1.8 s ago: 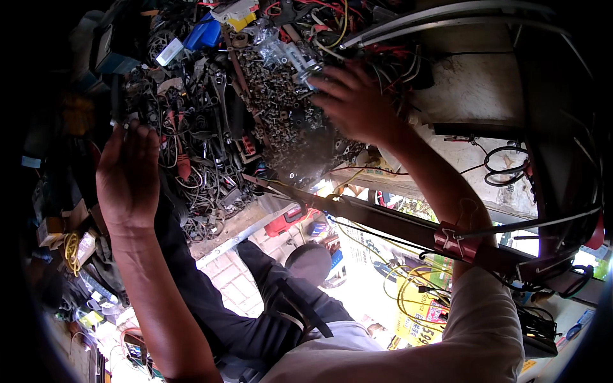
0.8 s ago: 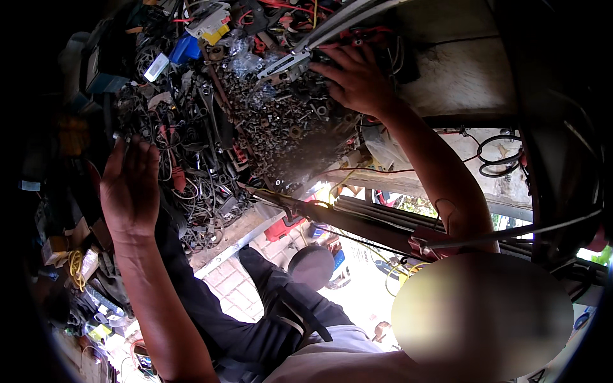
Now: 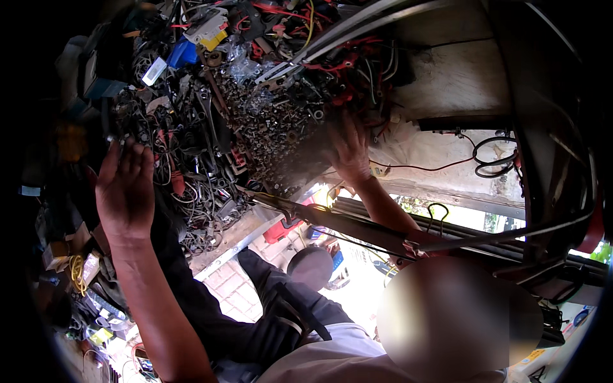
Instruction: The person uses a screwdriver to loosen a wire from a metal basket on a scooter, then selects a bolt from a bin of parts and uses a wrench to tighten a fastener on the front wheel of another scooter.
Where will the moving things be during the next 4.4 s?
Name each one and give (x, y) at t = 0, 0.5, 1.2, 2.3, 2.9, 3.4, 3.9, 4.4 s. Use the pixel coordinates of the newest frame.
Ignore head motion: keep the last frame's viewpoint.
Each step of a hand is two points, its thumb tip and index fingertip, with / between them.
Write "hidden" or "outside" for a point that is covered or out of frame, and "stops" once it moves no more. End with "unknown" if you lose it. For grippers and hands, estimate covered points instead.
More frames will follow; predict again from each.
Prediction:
small metal bolt and fittings: (117, 140) (138, 137) hidden (127, 110) (131, 104) (105, 114) (55, 134) (63, 130)
gray plastic housing: (206, 27) (206, 27) (206, 27) (231, 46) (262, 94) (251, 92) stops
left hand: (107, 157)/(119, 143) (127, 147)/(137, 138) (118, 145)/(130, 140) (124, 118)/(129, 114) (127, 111)/(132, 109) (102, 121)/(107, 116) (53, 143)/(56, 138) (62, 138)/(64, 131)
right hand: (326, 150)/(329, 126) (316, 113)/(323, 95) (328, 133)/(327, 107) (244, 50)/(229, 32) (280, 114)/(263, 97) (276, 103)/(268, 90) (197, 253)/(199, 246) outside

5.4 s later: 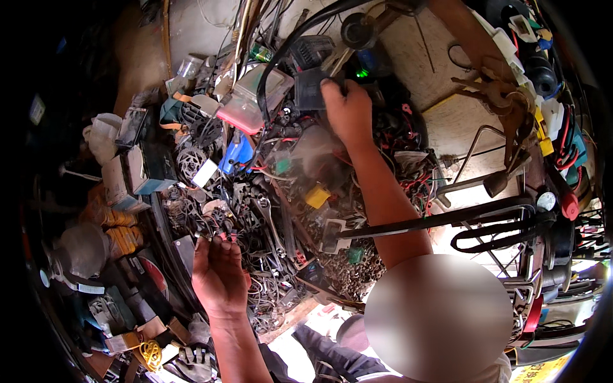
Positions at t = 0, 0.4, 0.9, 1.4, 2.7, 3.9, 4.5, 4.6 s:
small metal bolt and fittings: (203, 237) (208, 233) (214, 233) (217, 232) (222, 230) (221, 231) (205, 234) (210, 232)
black battery with orange label: (312, 89) (367, 50) (363, 55) hidden (344, 60) stops
black battery with teal label: (325, 114) (325, 114) (325, 114) (325, 114) (409, 52) (407, 79) stops
left hand: (200, 243)/(205, 241) (205, 240)/(210, 238) (209, 239)/(214, 238) (212, 237)/(219, 236) (215, 235)/(221, 235) (216, 237)/(222, 229) (202, 239)/(209, 237) (205, 238)/(212, 235)
right hand: (329, 85)/(337, 90) (358, 49)/(368, 46) (342, 63)/(361, 48) (339, 71)/(349, 39) (383, 54)/(422, 50) (290, 153)/(289, 133) (314, 165)/(305, 156) (314, 167)/(303, 156)

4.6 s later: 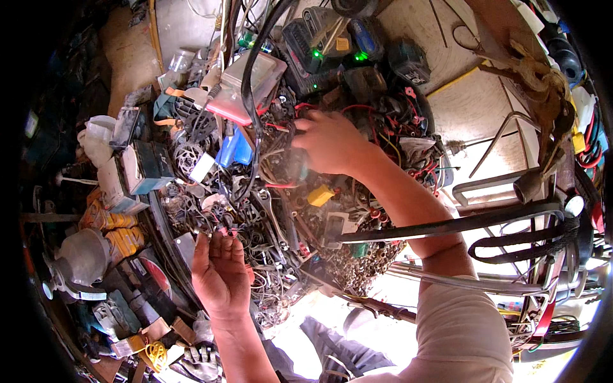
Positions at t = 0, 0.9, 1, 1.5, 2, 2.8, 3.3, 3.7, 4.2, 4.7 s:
part with white and red wires: (287, 158) (284, 154) (289, 143) (303, 106) (303, 92) (300, 105) stops
clear plastic box with red lid: (245, 87) (245, 87) (245, 87) (245, 87) (245, 87) (245, 87) (245, 87) (245, 87) (266, 66) (247, 92)
left hand: (199, 240)/(206, 237) (203, 237)/(209, 233) (198, 239)/(204, 235) (201, 242)/(207, 238) (208, 246)/(214, 242) (201, 249)/(207, 246) (200, 249)/(207, 247) (203, 245)/(208, 241) (203, 244)/(205, 242) (213, 246)/(216, 242)
right hand: (312, 157)/(301, 147) (304, 168)/(302, 147) (313, 155)/(309, 135) (322, 112)/(323, 88) (311, 93)/(316, 73) (294, 176)/(287, 155) (318, 189)/(314, 182) (272, 110)/(268, 67) (274, 87)/(269, 43) (249, 114)/(240, 73)

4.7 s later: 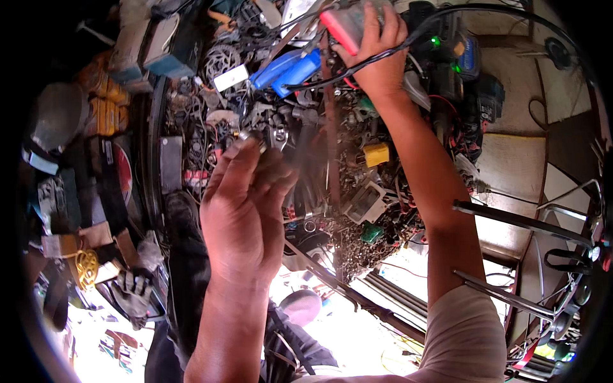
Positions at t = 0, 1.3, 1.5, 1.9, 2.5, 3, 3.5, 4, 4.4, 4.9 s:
small metal bolt and fittings: (248, 140) (256, 140) (259, 138) (256, 139) (256, 139) (210, 115) (340, 259) hidden hidden hidden
clear plastic box with red lid: (352, 25) (390, 14) (359, 23) (360, 24) (374, 23) stops
left hand: (248, 149)/(255, 145) (253, 150)/(258, 148) (255, 147)/(258, 145) (251, 149)/(260, 147) (244, 146)/(258, 142) (208, 119)/(224, 115) (340, 265)/(343, 248) (362, 166)/(359, 137) (386, 190)/(403, 177) (398, 218)/(413, 197)
right hand: (345, 44)/(372, 5) (380, 35)/(407, 5) (357, 48)/(365, 14) (367, 64)/(375, 25) (336, 81)/(331, 70) (344, 121)/(319, 115) (346, 256)/(338, 259) (370, 312)/(363, 310) (403, 296)/(400, 285) (406, 301)/(399, 292)

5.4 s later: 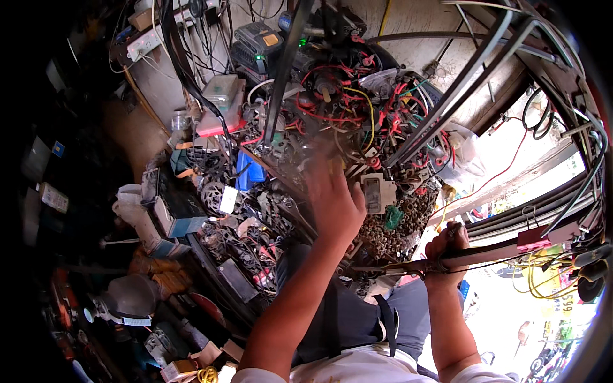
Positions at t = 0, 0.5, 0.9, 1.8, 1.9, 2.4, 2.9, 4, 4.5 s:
flat black and red case: hidden hidden hidden hidden hidden hidden hidden (265, 74) (318, 38)
left hand: (358, 183)/(342, 155) (304, 131)/(293, 100) (300, 93)/(296, 68) (330, 50)/(328, 30) (353, 54)/(352, 23) (286, 104)/(286, 91) (280, 93)/(285, 85) (251, 80)/(249, 70) (305, 44)/(303, 37)

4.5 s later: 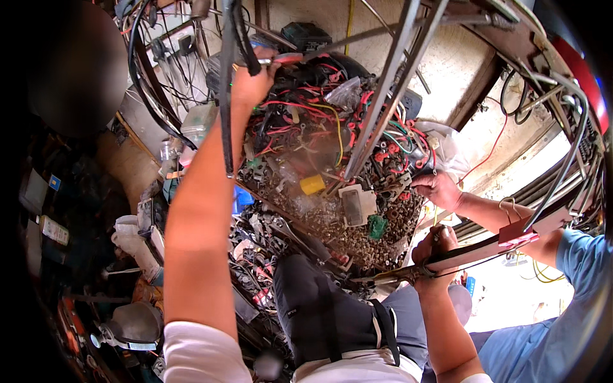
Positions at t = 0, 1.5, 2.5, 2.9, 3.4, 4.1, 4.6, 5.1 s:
left hand: (273, 66)/(270, 59) (296, 129)/(266, 127) (271, 86)/(275, 78) (268, 105)/(277, 80) (259, 155)/(273, 105) (276, 114)/(273, 92) (266, 107)/(261, 79) (273, 140)/(263, 138)
right hand: (447, 229)/(435, 231) (460, 228)/(447, 235) (457, 235)/(443, 236) stops

